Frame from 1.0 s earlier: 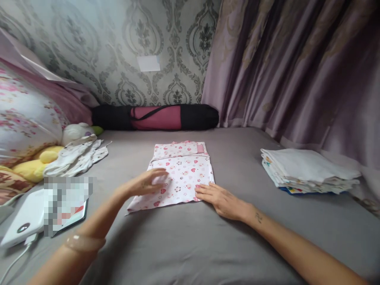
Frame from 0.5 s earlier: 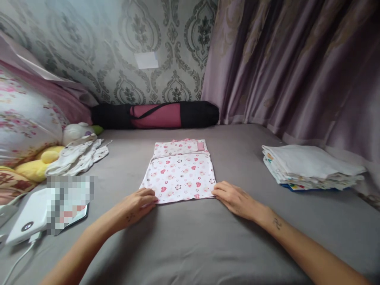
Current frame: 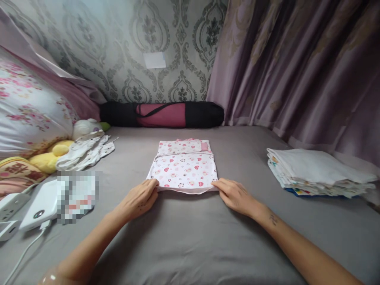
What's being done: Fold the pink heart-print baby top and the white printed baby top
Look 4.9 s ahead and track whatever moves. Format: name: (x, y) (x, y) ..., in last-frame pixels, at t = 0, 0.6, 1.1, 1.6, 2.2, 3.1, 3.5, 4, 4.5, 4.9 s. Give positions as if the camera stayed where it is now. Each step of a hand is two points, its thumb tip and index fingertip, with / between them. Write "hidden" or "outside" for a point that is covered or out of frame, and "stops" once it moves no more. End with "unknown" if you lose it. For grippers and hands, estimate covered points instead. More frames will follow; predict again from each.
pink heart-print baby top: (183, 168) (183, 169) (183, 173) (185, 179) (185, 167) stops
left hand: (156, 190)/(157, 193) (143, 195)/(157, 190) (136, 198)/(153, 195) (139, 197)/(140, 201) (153, 158)/(154, 155) (156, 153)/(150, 156) (158, 178)/(151, 172) (160, 166)/(160, 162) (183, 166)/(182, 157) (184, 165)/(183, 158)
right hand: (222, 191)/(212, 189) (219, 190)/(209, 190) (231, 193)/(215, 190) (235, 199)/(224, 201) (216, 153)/(212, 150) (216, 150)/(214, 152) (217, 168)/(219, 164) (210, 162)/(207, 160) (186, 164)/(184, 155) (186, 164)/(184, 156)

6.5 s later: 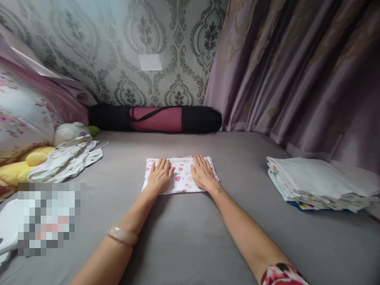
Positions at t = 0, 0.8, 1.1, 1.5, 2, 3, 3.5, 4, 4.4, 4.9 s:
left hand: (172, 168)/(170, 161) (161, 166)/(158, 161) (153, 160)/(155, 157) (149, 158)/(153, 158) (148, 158)/(153, 162) (143, 156)/(150, 158) (139, 156)/(146, 156) (135, 155)/(143, 155) (136, 155)/(143, 156) (167, 163)/(168, 156)
right hand: (192, 166)/(195, 156) (202, 164)/(206, 157) (199, 166)/(202, 157) (192, 166)/(194, 157) (179, 172)/(181, 162) (156, 170)/(160, 160) (148, 170)/(152, 161) (142, 168)/(146, 160) (138, 181)/(143, 170) (174, 172)/(176, 161)

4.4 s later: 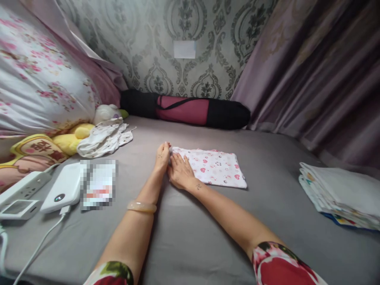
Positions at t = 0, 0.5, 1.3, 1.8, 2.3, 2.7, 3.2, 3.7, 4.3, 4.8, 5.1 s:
pink heart-print baby top: (205, 167) (205, 167) (205, 167) (207, 168) (207, 168) (211, 167) (230, 164) (224, 149) (216, 168) (211, 167) (211, 167)
left hand: (166, 143)/(171, 144) (195, 154)/(195, 148) (199, 162)/(195, 156) (189, 151)/(189, 151) (188, 154)/(188, 154) (190, 153)/(190, 150) (194, 148)/(189, 147) (193, 143)/(195, 142) (168, 176)/(185, 170) (188, 172)/(198, 164) (200, 171)/(199, 164)
right hand: (168, 167)/(171, 157) (201, 163)/(202, 153) (224, 158)/(222, 156) (227, 157)/(225, 154) (230, 156)/(226, 154) (233, 155)/(228, 153) (261, 153)/(250, 148) (253, 155)/(241, 149) (243, 173)/(240, 175) (227, 157)/(229, 150) unknown

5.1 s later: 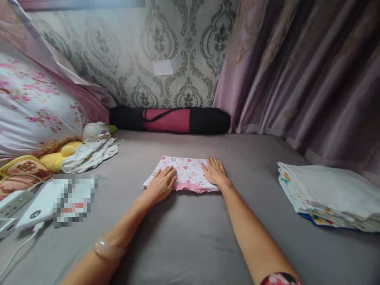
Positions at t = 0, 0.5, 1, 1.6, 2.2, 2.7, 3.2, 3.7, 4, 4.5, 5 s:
left hand: (175, 177)/(177, 171) (170, 178)/(170, 169) (165, 176)/(169, 170) (162, 175)/(167, 169) (160, 175)/(165, 168) (155, 172)/(160, 168) (146, 171)/(151, 163) (144, 164)/(148, 162) (152, 166)/(156, 162) (163, 174)/(168, 167) (167, 176)/(170, 169)

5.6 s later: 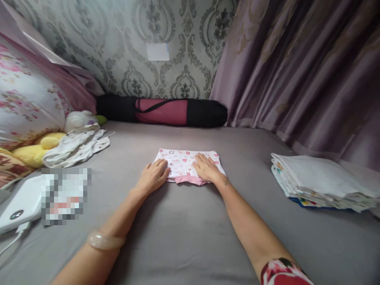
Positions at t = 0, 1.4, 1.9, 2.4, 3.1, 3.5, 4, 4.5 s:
left hand: (168, 169)/(169, 165) (180, 157)/(176, 152) (171, 158)/(168, 154) (159, 155)/(161, 152) (140, 147)/(150, 148) (136, 145)/(147, 149) stops
right hand: (194, 163)/(196, 155) (202, 157)/(204, 150) (208, 156)/(211, 151) (199, 160)/(202, 152) (175, 164)/(180, 156) (160, 164)/(165, 155) (147, 167)/(153, 157) (146, 167)/(151, 157)

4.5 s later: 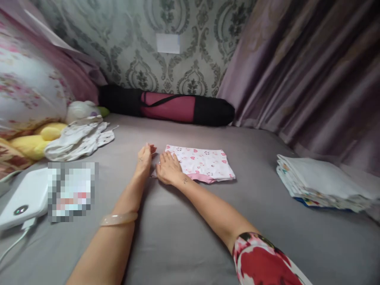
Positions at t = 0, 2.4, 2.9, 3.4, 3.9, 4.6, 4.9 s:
pink heart-print baby top: (195, 164) (190, 166) (219, 163) (337, 165) (341, 169) (329, 178) (321, 177)
left hand: (147, 142)/(155, 146) (171, 160)/(164, 165) unknown
right hand: (156, 164)/(160, 154) (224, 167)/(226, 166) (253, 168)/(255, 167) unknown

